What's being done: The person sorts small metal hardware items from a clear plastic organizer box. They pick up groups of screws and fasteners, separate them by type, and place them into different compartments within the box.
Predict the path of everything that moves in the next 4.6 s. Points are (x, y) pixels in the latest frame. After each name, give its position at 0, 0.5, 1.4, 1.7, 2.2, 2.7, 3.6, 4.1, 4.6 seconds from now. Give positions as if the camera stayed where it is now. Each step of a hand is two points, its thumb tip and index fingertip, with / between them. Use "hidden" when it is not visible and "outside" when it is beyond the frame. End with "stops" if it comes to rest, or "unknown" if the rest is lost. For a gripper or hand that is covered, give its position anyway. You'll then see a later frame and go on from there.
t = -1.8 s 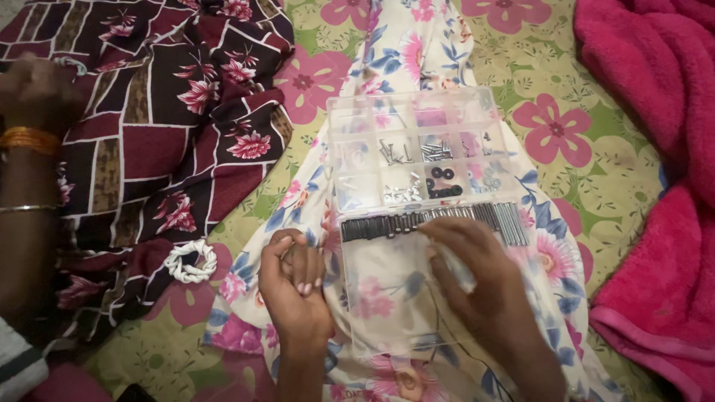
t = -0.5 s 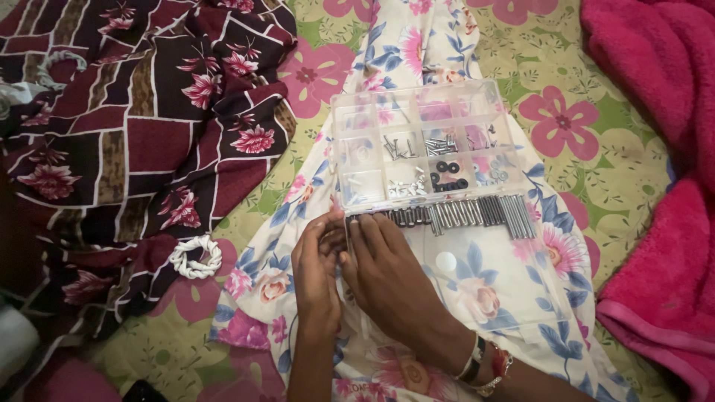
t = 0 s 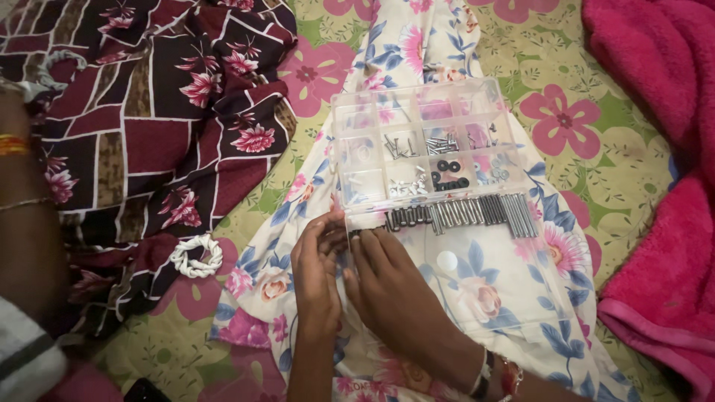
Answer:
bunch of black screws: (364, 232) (389, 267) hidden hidden hidden hidden (446, 292) stops
right hand: (354, 287)/(356, 261) (380, 323)/(384, 290) (417, 290)/(411, 255) (386, 254)/(374, 219) (369, 251)/(354, 228) (392, 275)/(375, 254) (486, 281)/(477, 264) (434, 284)/(435, 253) (436, 298)/(428, 279)

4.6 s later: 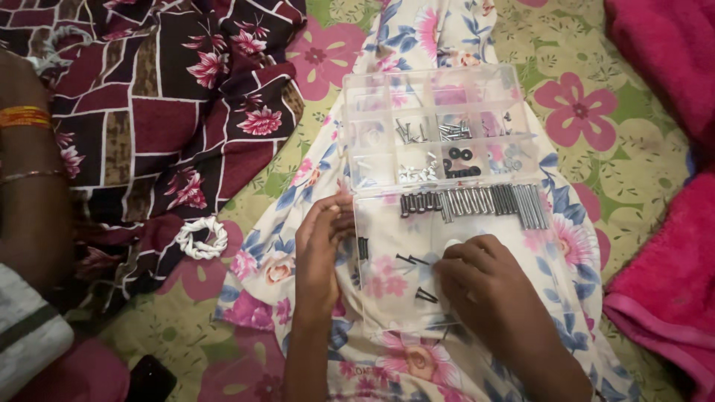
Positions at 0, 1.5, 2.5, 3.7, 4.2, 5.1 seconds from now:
left hand: (333, 208)/(349, 201) (327, 211)/(345, 203) (328, 210)/(345, 204) (328, 211)/(347, 204) (333, 209)/(348, 204) (350, 216)/(363, 208)
right hand: (443, 284)/(435, 265) (362, 277)/(361, 242) (377, 268)/(374, 252) (391, 281)/(399, 270) (436, 303)/(438, 290) (488, 284)/(485, 257)

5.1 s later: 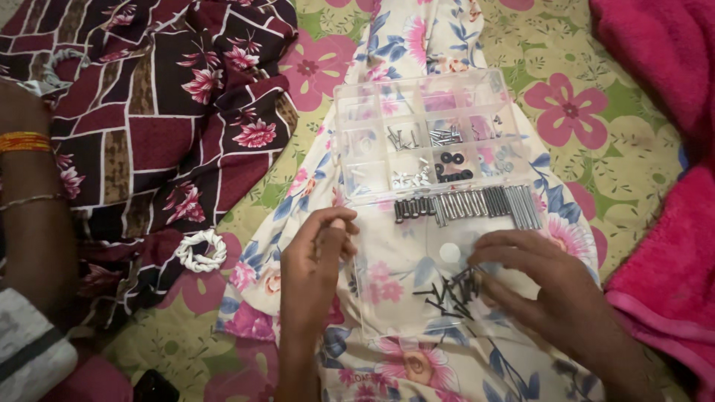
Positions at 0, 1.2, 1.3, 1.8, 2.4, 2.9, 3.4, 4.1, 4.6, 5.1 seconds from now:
bunch of black screws: (454, 293) (450, 298) (450, 297) (449, 286) (452, 284) (407, 264) (332, 247) (344, 246) stops
small bunch of black screws: hidden hidden hidden hidden hidden (455, 302) (455, 302) (442, 298) (445, 292) (454, 288)
left hand: (342, 224)/(356, 216) (405, 261)/(420, 259) (406, 260)/(421, 258) (400, 254)/(413, 252) (416, 240)/(459, 260) (392, 235)/(428, 251) (312, 222)/(340, 232) (327, 221)/(354, 232) stops
right hand: (482, 288)/(477, 260) (445, 307)/(438, 281) (441, 299)/(439, 280) (442, 298)/(437, 272) (459, 287)/(442, 262) (500, 290)/(483, 255) (469, 300)/(454, 264) (449, 324)/(432, 293) (452, 327)/(439, 307) (470, 321)/(454, 298)

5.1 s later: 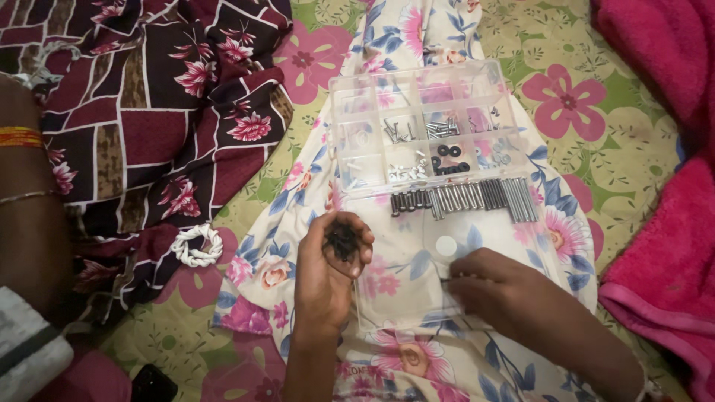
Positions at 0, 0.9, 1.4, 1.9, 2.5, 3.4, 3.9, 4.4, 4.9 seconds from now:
bunch of black screws: (342, 239) (348, 239) (349, 240) (367, 242) (364, 241) (377, 244) (426, 271) (364, 240) (357, 242)
small bunch of black screws: (451, 279) (464, 277) (453, 274) (445, 284) (449, 276) (485, 275) (443, 267) hidden hidden
left hand: (328, 214)/(353, 225) (334, 215)/(360, 227) (334, 217)/(360, 227) (354, 218)/(381, 232) (353, 216)/(378, 229) (361, 219)/(390, 231) (422, 234)/(445, 236) (342, 220)/(370, 219) (340, 223)/(360, 223)
right hand: (467, 312)/(452, 290) (479, 313)/(449, 286) (468, 312)/(446, 286) (445, 291)/(441, 278) (449, 291)/(450, 285) (462, 288)/(463, 272) (450, 280)/(442, 250) (451, 279)/(441, 265) (435, 285)/(424, 273)

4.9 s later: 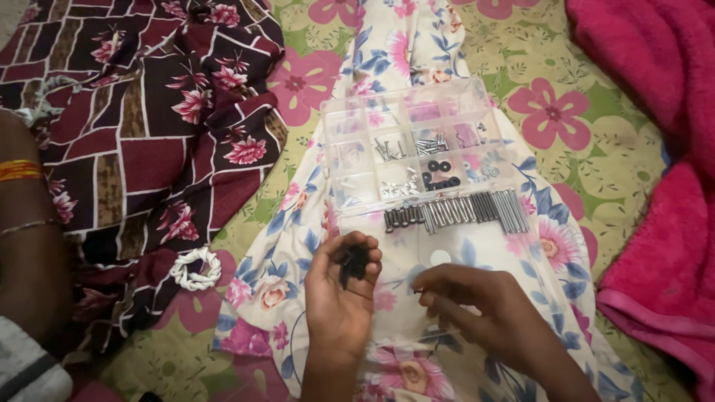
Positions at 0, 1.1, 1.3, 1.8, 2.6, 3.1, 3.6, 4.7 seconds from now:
bunch of black screws: (352, 261) (368, 260) (373, 264) (371, 265) (323, 257) stops
black screw: (418, 290) (340, 159) (340, 159) hidden hidden hidden hidden hidden
left hand: (335, 242)/(355, 242) (346, 242)/(379, 226) (351, 241)/(383, 223) (349, 241)/(386, 224) (295, 242)/(322, 231) stops
right hand: (430, 303)/(420, 290) (398, 261)/(396, 234) (393, 269)/(384, 242) (390, 275)/(389, 252) (343, 362)/(354, 346) (409, 297)/(414, 282) (458, 270)/(468, 266) (505, 273)/(512, 258)

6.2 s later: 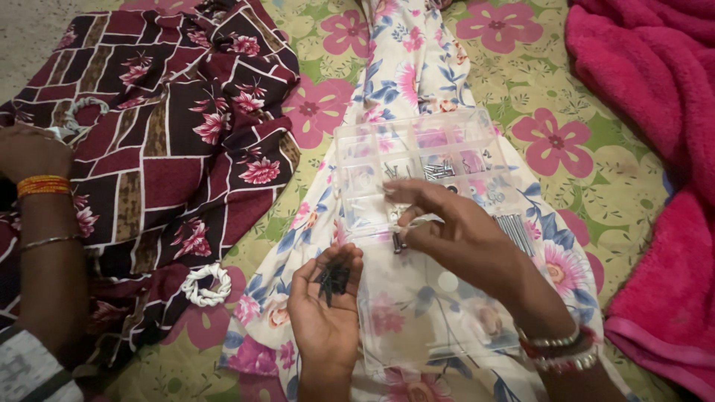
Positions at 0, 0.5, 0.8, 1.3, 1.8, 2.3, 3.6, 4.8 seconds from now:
bunch of black screws: (333, 277) (359, 279) (360, 284) (354, 283) (315, 277) (316, 277) (361, 281) (332, 279)
black screw: hidden hidden hidden (377, 290) (368, 300) hidden (375, 174) (375, 174)
black screw: hidden hidden hidden hidden hidden hidden (375, 278) (353, 182)
left hand: (307, 263)/(333, 253) (332, 259)/(364, 236) (333, 256)/(370, 236) (333, 260)/(365, 239) (288, 262)/(320, 237) (290, 260)/(322, 236) (338, 255)/(374, 236) (307, 259)/(340, 235)
right hand: (409, 239)/(392, 206) (385, 284)/(379, 256) (377, 283)/(375, 265) (383, 292)/(377, 276) (383, 308)/(373, 305) (393, 274)/(408, 291) (386, 287)/(382, 265) (399, 247)/(391, 209)

